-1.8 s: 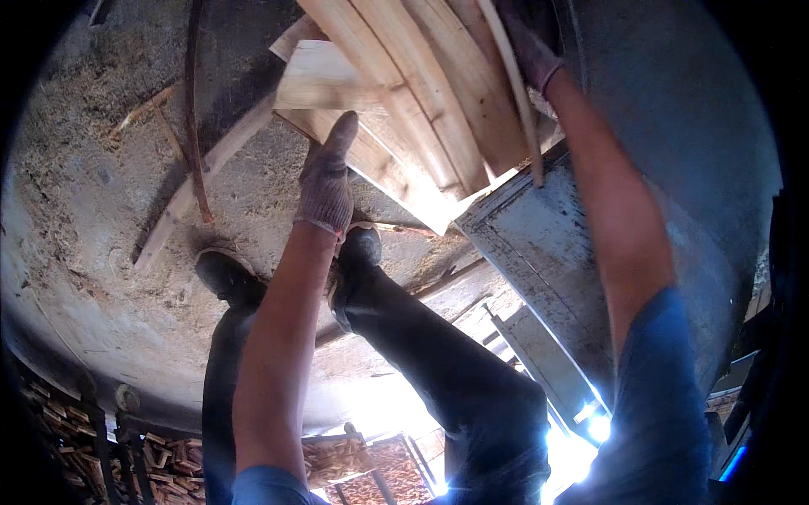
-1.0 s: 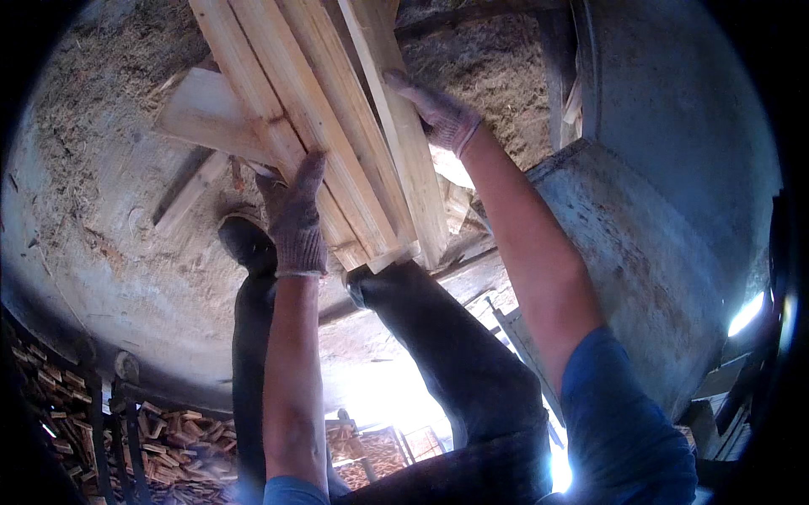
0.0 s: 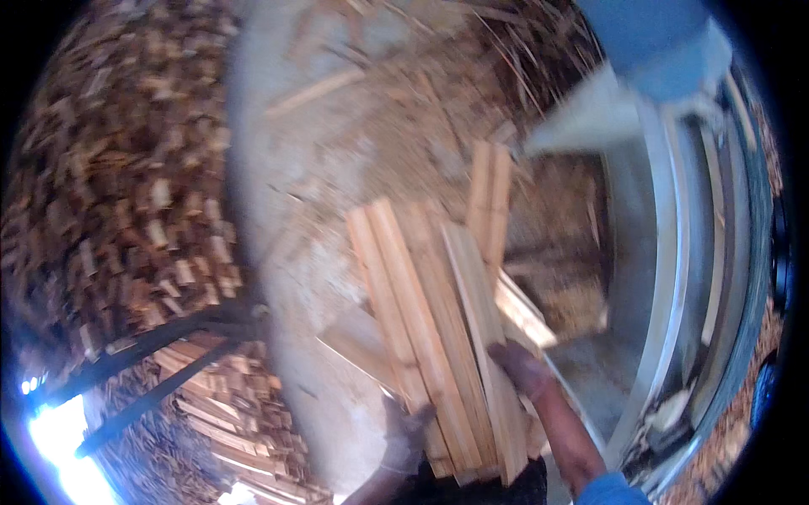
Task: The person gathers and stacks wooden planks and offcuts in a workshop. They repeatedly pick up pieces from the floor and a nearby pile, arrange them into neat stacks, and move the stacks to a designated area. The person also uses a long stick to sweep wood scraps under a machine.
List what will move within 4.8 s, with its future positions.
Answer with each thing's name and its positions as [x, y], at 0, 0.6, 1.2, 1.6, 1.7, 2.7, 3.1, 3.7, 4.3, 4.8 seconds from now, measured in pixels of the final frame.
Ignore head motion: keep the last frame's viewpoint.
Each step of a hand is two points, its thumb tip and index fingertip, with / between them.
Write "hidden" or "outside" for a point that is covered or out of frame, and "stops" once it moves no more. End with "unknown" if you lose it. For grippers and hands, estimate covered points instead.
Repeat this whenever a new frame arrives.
bundle of wide wooden planks: [436, 341] [211, 152] outside hidden hidden hidden hidden hidden hidden hidden
left hand: [431, 402]/[399, 378] [221, 344]/[212, 271] [211, 10]/[202, 11] outside outside unknown
right hand: [488, 346]/[487, 343] [301, 205]/[351, 157] outside unknown

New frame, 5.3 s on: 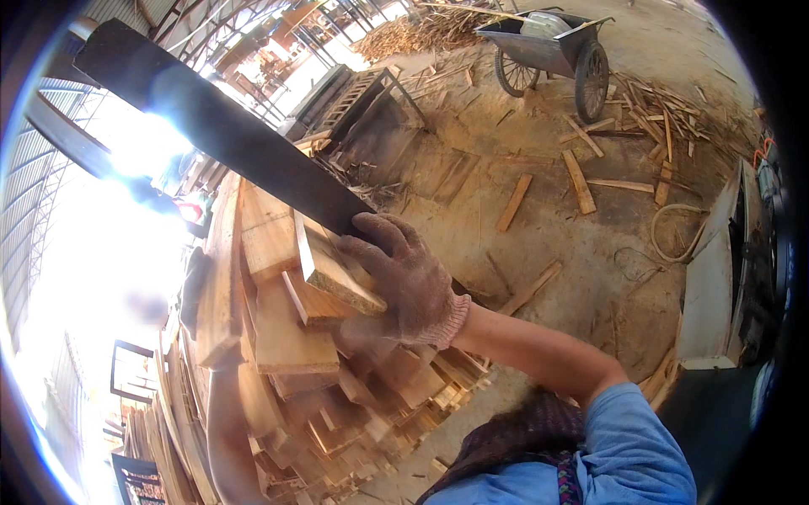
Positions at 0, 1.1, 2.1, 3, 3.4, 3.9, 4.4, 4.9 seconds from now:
bundle of wide wooden planks: [284, 271] [310, 278] [304, 281] [298, 266] [311, 323] [295, 265] [266, 263] [242, 348]
left hand: [211, 270]/[206, 250] [223, 303]/[211, 291] [238, 279]/[224, 286] [262, 343]/[215, 339] [363, 330]/[251, 344] [384, 262]/[279, 277] [387, 250]/[291, 258] [460, 453]/[420, 445]
right hand: [346, 323]/[349, 236] [295, 209]/[318, 218] [281, 182]/[286, 193] [256, 176]/[261, 167] [226, 235]/[251, 233] [228, 241]/[263, 238] [340, 175]/[338, 171] [448, 261]/[449, 255]

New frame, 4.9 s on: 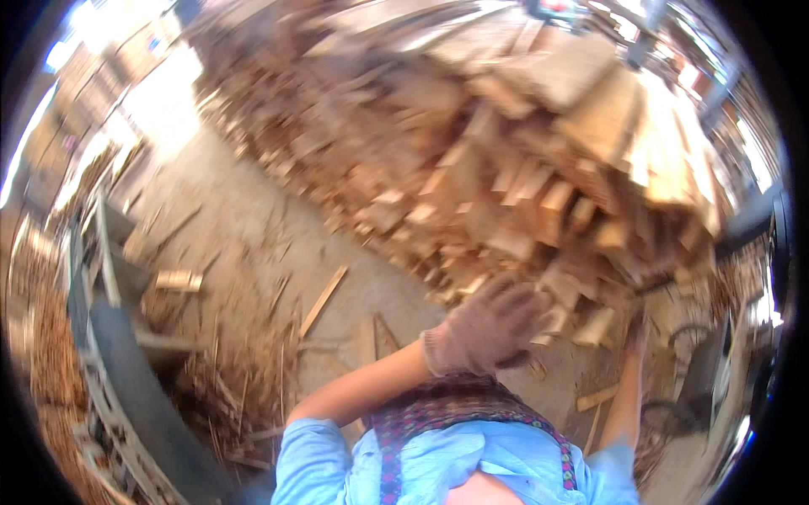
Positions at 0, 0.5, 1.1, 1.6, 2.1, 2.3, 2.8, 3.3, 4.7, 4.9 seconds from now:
single pale wooden plank: [178, 278] [178, 278] [178, 278] [178, 278] [178, 278] [178, 278] [178, 278] [178, 278] [234, 247] [260, 271]
left hand: [527, 351]/[547, 311] [355, 347]/[349, 342] [338, 423]/[342, 425] [291, 367]/[295, 369] [203, 316]/[208, 318] [193, 301]/[198, 303] [180, 284]/[185, 288] [199, 280]/[206, 287] [175, 220]/[180, 221] [182, 199]/[187, 199]
right hand: [631, 301]/[629, 299] [476, 332]/[474, 338] [379, 286]/[386, 286] [353, 259]/[364, 259] [231, 233]/[246, 230] [211, 233]/[224, 229] [202, 237]/[211, 233] [197, 262]/[200, 259] [223, 269]/[234, 275] [241, 296]/[251, 302]

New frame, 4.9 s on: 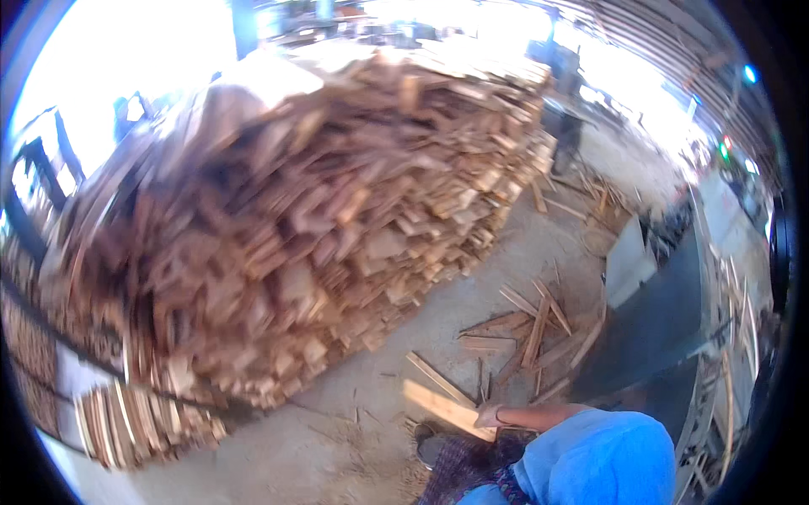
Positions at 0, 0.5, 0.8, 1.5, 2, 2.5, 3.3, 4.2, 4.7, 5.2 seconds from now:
single pale wooden plank: [449, 409] [552, 279] [599, 122] [519, 51] [517, 55] hidden hidden hidden hidden hidden
left hand: [355, 501]/[345, 499] [436, 308]/[423, 290] [498, 237]/[491, 220] [500, 269]/[489, 261] [497, 308]/[487, 309] [496, 396]/[494, 401] [530, 407]/[531, 409] [415, 480]/[419, 480] outside outside
right hand: [481, 427]/[484, 420] [552, 329]/[553, 329] [610, 189]/[621, 178] [531, 59]/[535, 63] [553, 129]/[555, 121] [525, 271]/[519, 271] [429, 333]/[427, 332] [306, 417]/[306, 412] [249, 453]/[252, 449] [163, 475]/[166, 470]

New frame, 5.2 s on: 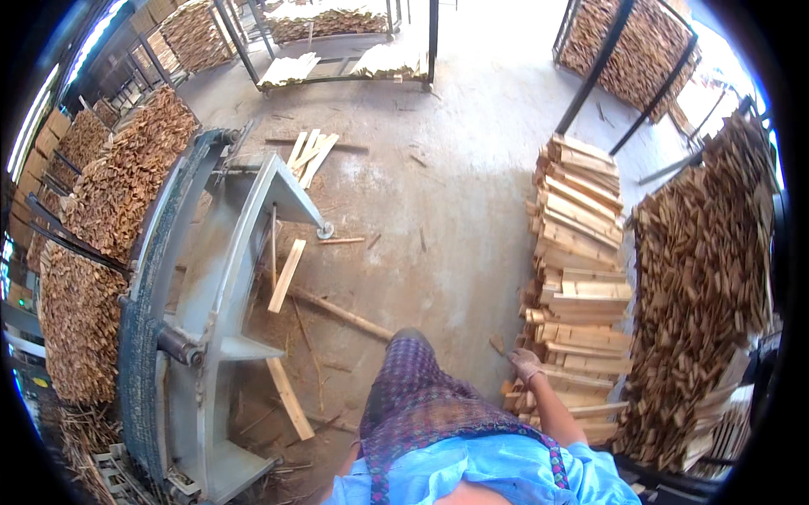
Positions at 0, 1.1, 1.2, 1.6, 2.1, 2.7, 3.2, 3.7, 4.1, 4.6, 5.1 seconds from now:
bunch of narrow wooden slats: [311, 155] [311, 155] [311, 155] [311, 155] [311, 155] [311, 155] [325, 167] [318, 153] [326, 162] [329, 161] [327, 120]
left hand: [372, 425]/[369, 424] [367, 249]/[364, 256] [376, 236]/[375, 243] [363, 168]/[363, 176] [323, 120]/[326, 129] [306, 144]/[302, 153] [293, 169]/[285, 177] [327, 152]/[332, 162] [326, 157]/[333, 159] [333, 156]/[338, 162] [334, 121]/[338, 130]
right hand: [512, 358]/[514, 359] [461, 162]/[465, 169] [455, 134]/[460, 141] [430, 94]/[435, 100] [403, 82]/[405, 86] [346, 94]/[347, 96] [338, 98]/[345, 104] [311, 137]/[303, 134] [321, 149]/[321, 153] [330, 146]/[340, 152] [329, 105]/[337, 113]

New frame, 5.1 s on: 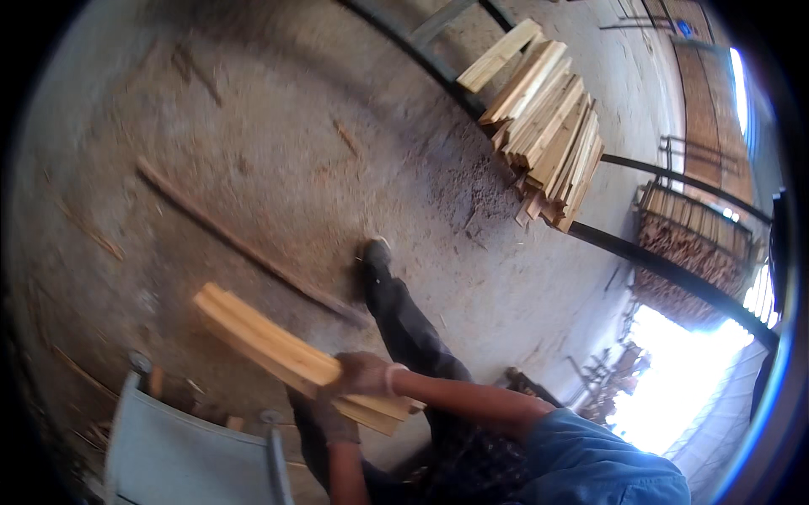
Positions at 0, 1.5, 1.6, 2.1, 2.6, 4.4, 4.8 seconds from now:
bunch of narrow wooden slats: [301, 360] [476, 68] [484, 52] [484, 52] [484, 52] hidden hidden
left hand: [323, 384]/[319, 372] [486, 63]/[462, 48] [478, 62]/[455, 36] [181, 247]/[156, 243] [286, 388]/[278, 384] [32, 313]/[35, 305] [90, 453]/[93, 451]
right hand: [330, 390]/[337, 368] [484, 74]/[499, 95] [477, 75]/[506, 84] [420, 287]/[421, 278] [432, 10]/[431, 15] unknown

